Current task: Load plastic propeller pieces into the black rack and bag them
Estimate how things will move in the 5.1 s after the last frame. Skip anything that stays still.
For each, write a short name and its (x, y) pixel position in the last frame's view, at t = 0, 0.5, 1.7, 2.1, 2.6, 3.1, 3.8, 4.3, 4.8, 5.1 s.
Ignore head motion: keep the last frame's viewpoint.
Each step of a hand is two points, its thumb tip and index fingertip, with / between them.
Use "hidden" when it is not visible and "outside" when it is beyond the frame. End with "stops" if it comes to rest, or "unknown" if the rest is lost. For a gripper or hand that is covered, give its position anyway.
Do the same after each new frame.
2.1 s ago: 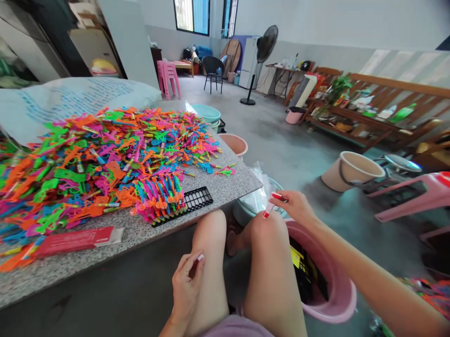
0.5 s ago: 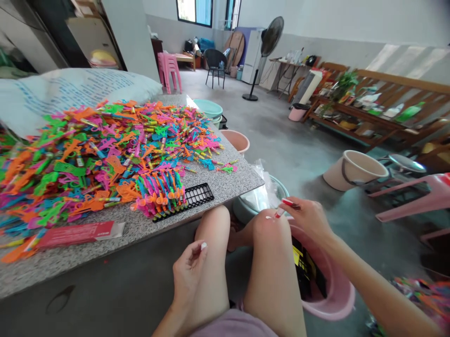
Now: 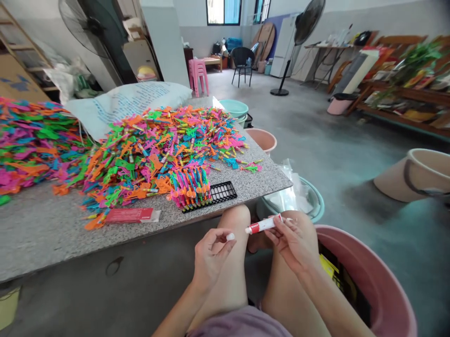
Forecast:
red and white ointment tube: (266, 225) (317, 206) (296, 213) (289, 224) (298, 214) (292, 215) (293, 211) (304, 214) (303, 207) (303, 205)
small white tube cap: (231, 237) (235, 252) stops
left hand: (234, 239)/(231, 233) (237, 253)/(236, 250) (237, 251)/(238, 250) stops
right hand: (273, 218)/(271, 219) (320, 203)/(320, 204) (291, 211)/(291, 213) (285, 218)/(287, 224) (292, 212)/(290, 214) (291, 209)/(291, 212) (290, 207)/(291, 211) (302, 209)/(301, 212) (297, 205)/(296, 208) (296, 206)/(298, 209)

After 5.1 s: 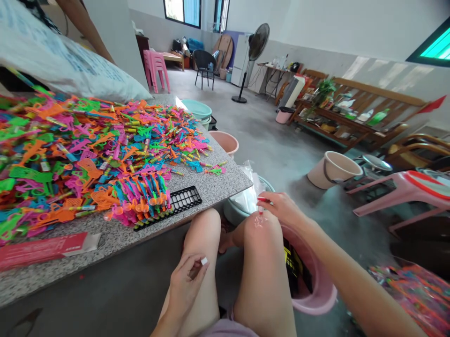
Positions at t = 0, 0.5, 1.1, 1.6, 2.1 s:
red and white ointment tube: (262, 204) (268, 212) (268, 209) (270, 215) (268, 218)
small white tube cap: (204, 261) (202, 261) (198, 261) (191, 262) (188, 260)
left hand: (206, 262)/(207, 261) (205, 263)/(205, 261) (204, 265)/(198, 260) (196, 264)/(185, 258) (194, 263)/(183, 257)
right hand: (257, 205)/(259, 208) (268, 205)/(267, 207) (274, 206)/(271, 208) (273, 209)/(269, 212) (276, 213)/(269, 216)

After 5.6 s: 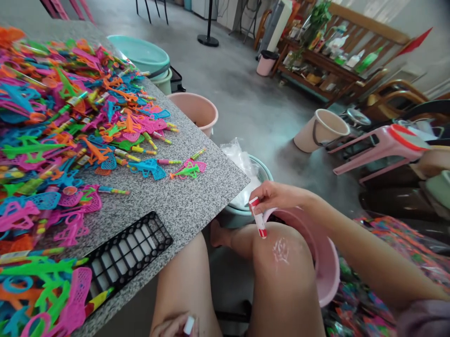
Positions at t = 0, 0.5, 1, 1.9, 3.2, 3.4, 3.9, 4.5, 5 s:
red and white ointment tube: (258, 218) (274, 244) (269, 228) (284, 239) (323, 243) (302, 245) (304, 224) (285, 247) (262, 245)
small white tube cap: hidden hidden (192, 327) (190, 328) outside outside outside outside outside
right hand: (255, 216)/(257, 216) (265, 241)/(268, 242) (264, 232)/(266, 234) (277, 233)/(275, 229) (332, 251)/(319, 244) (315, 243)/(306, 239) (315, 218)/(303, 216) (298, 244)/(283, 236) (273, 239)/(263, 235)

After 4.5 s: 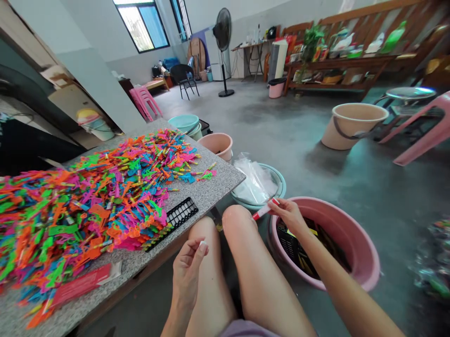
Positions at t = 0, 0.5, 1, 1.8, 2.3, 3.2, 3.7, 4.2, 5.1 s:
red and white ointment tube: (264, 210) (256, 216) (258, 218) (261, 224) (263, 225) (252, 214) (241, 229) (234, 211) (235, 209)
small white tube cap: (202, 243) (213, 248) (216, 247) (215, 249) (219, 250) (217, 254) (211, 244) (203, 259) (199, 263)
left hand: (203, 245)/(204, 239) (215, 250)/(213, 246) (217, 247)/(214, 241) (216, 251)/(212, 246) (221, 253)/(216, 248) (218, 257)/(214, 254) (210, 247)/(210, 241) (203, 261)/(205, 256) (197, 264)/(202, 258)
right hand: (268, 204)/(267, 206) (260, 208)/(260, 211) (263, 212)/(261, 215) (269, 219)/(265, 221) (267, 219)/(264, 221) (260, 212)/(257, 214) (253, 222)/(250, 221) (235, 212)/(234, 210) (232, 205)/(236, 204)

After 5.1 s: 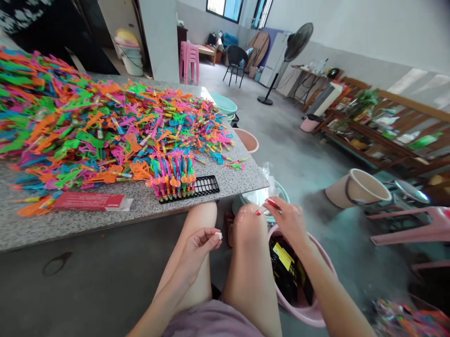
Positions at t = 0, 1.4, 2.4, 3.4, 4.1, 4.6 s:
red and white ointment tube: (265, 207) (172, 254) (154, 261) (154, 249) hidden hidden
small white tube cap: (219, 236) (154, 234) (132, 247) (113, 247) hidden hidden
red ointment carton: (91, 201) (91, 201) (91, 201) (110, 253) (173, 255) (188, 252)
left hand: (221, 236)/(220, 233) (152, 237)/(153, 224) (132, 247)/(129, 234) (121, 260)/(133, 233) (183, 261)/(176, 234) (194, 258)/(197, 235)
right hand: (267, 202)/(265, 203) (179, 257)/(186, 259) (157, 264)/(166, 267) (170, 258)/(160, 250) (192, 260)/(187, 237) (203, 252)/(197, 245)

